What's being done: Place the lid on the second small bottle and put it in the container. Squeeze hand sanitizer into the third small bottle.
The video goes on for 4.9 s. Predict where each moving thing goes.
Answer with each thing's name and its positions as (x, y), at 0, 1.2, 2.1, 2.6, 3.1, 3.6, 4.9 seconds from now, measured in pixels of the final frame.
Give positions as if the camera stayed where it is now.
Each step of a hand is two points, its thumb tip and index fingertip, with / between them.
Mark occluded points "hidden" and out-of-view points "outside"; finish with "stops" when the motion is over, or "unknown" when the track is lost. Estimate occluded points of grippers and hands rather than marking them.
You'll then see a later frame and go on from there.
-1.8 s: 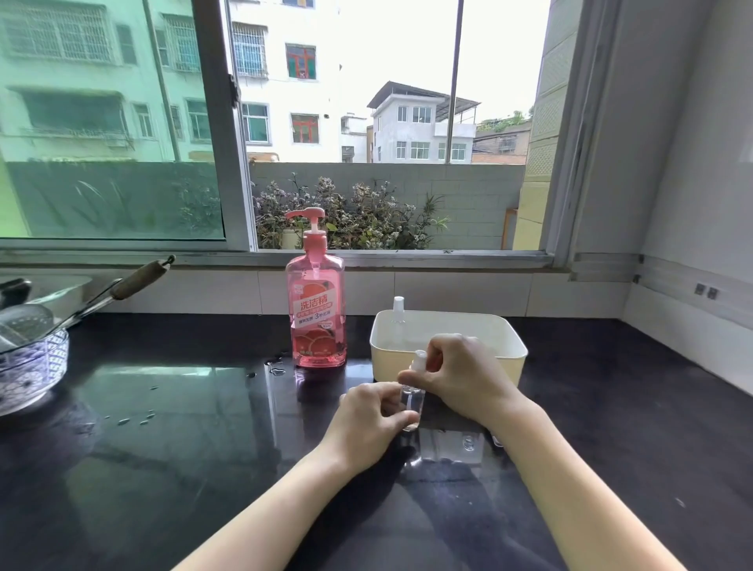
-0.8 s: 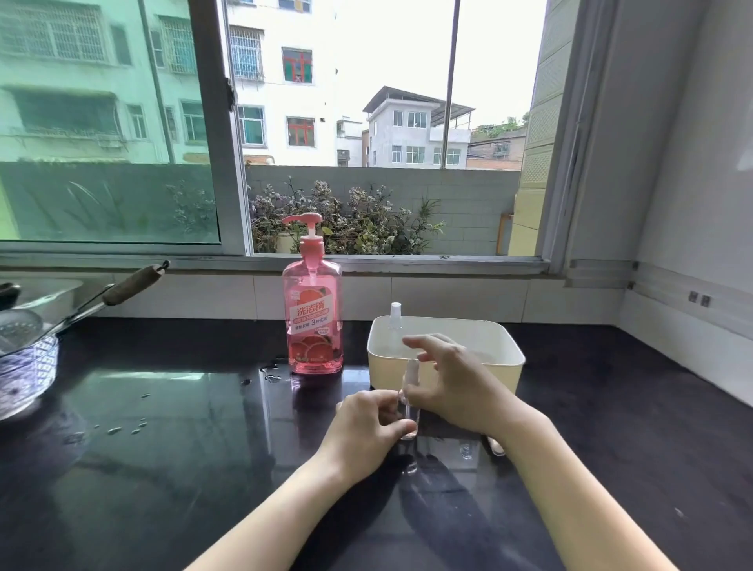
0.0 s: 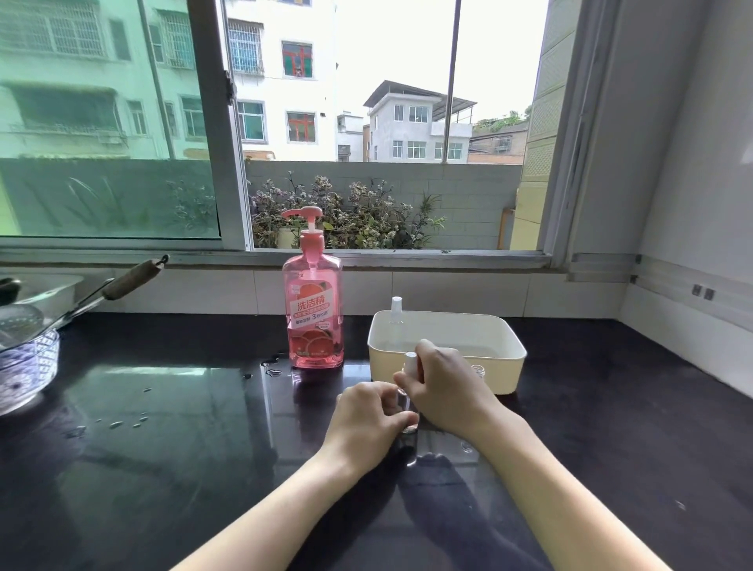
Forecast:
small clear spray bottle: (409, 407) (420, 323) stops
white spray cap: (411, 364) (421, 308) stops
small clear spray bottle: (478, 373) (478, 373) (385, 357) (263, 239) (264, 221) (271, 230) (267, 228)
left hand: (417, 413)/(396, 419) (388, 382)/(383, 355) (401, 391)/(391, 382) (280, 259)/(265, 251) (276, 242)/(261, 229) (283, 244)/(273, 227) (282, 241)/(271, 223)
right hand: (396, 367)/(418, 372) (420, 304)/(441, 301) (368, 359)/(386, 344) (319, 230)/(312, 196) (308, 232)/(299, 206) stops

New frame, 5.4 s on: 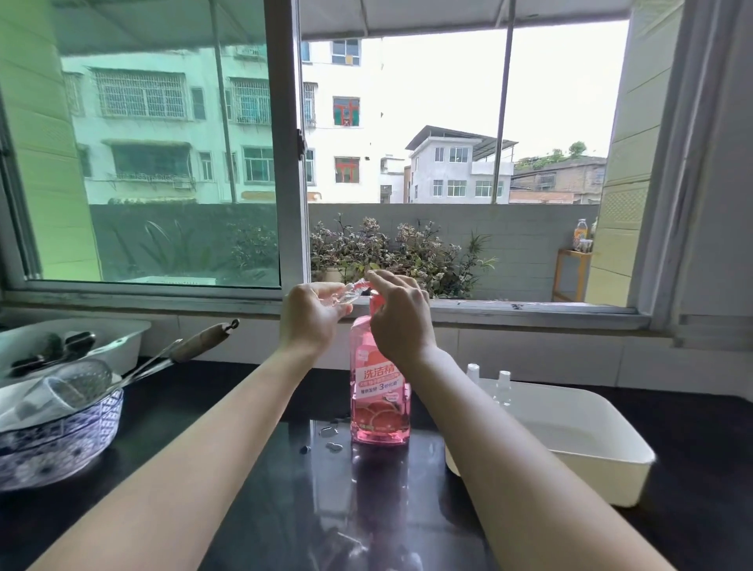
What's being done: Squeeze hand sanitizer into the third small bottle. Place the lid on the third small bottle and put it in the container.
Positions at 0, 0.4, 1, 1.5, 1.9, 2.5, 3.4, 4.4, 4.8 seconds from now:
small clear spray bottle: (344, 294) (342, 287) (342, 288) (344, 293) (345, 294) (344, 306) (554, 527) (553, 535) (562, 545)
white spray cap: hidden hidden hidden hidden hidden hidden (630, 568) (555, 465) (563, 491)
left hand: (352, 304)/(338, 285) (349, 295)/(334, 277) (347, 299)/(331, 281) (352, 304)/(334, 286) (353, 304)/(336, 288) (358, 315)/(342, 306) (572, 552)/(559, 537) (568, 554)/(575, 549) (570, 553)/(562, 563)
right hand: (381, 301)/(368, 270) (386, 289)/(365, 265) (389, 291)/(363, 266) (387, 293)/(364, 268) (385, 296)/(363, 268) (397, 308)/(377, 259) outside/(601, 559) (547, 478)/(558, 481) (559, 507)/(562, 505)

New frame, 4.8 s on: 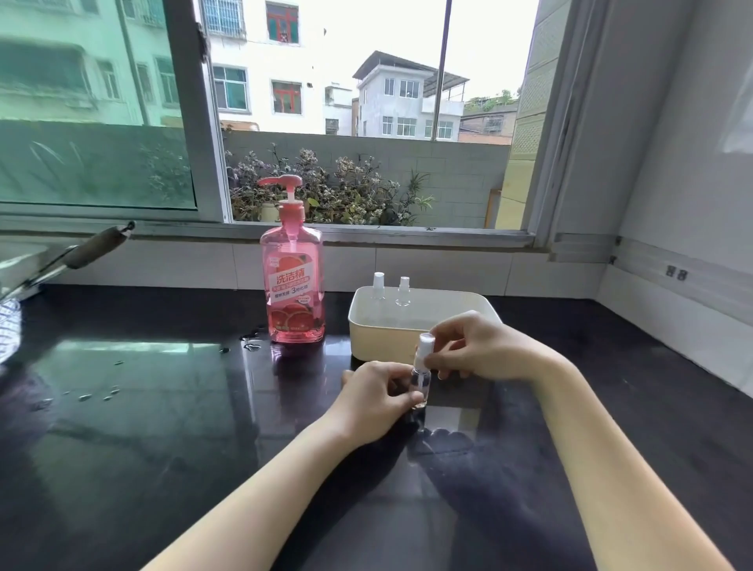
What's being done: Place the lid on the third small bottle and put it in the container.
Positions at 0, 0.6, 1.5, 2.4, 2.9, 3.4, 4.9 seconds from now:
small clear spray bottle: (420, 386) (420, 386) (419, 385) (419, 385) (424, 389) (420, 387) (429, 304)
white spray cap: (425, 350) (424, 351) (427, 347) (424, 350) (430, 350) (424, 348) (434, 279)
left hand: (426, 391)/(418, 398) (428, 391)/(425, 404) (428, 389)/(416, 399) (427, 390)/(417, 395) (431, 392)/(417, 392) (430, 390)/(416, 389) (379, 335)/(358, 297)
right hand: (419, 360)/(424, 360) (415, 359)/(408, 335) (405, 352)/(434, 357) (406, 356)/(433, 354) (404, 358)/(443, 360) (413, 355)/(436, 358) (432, 278)/(436, 277)

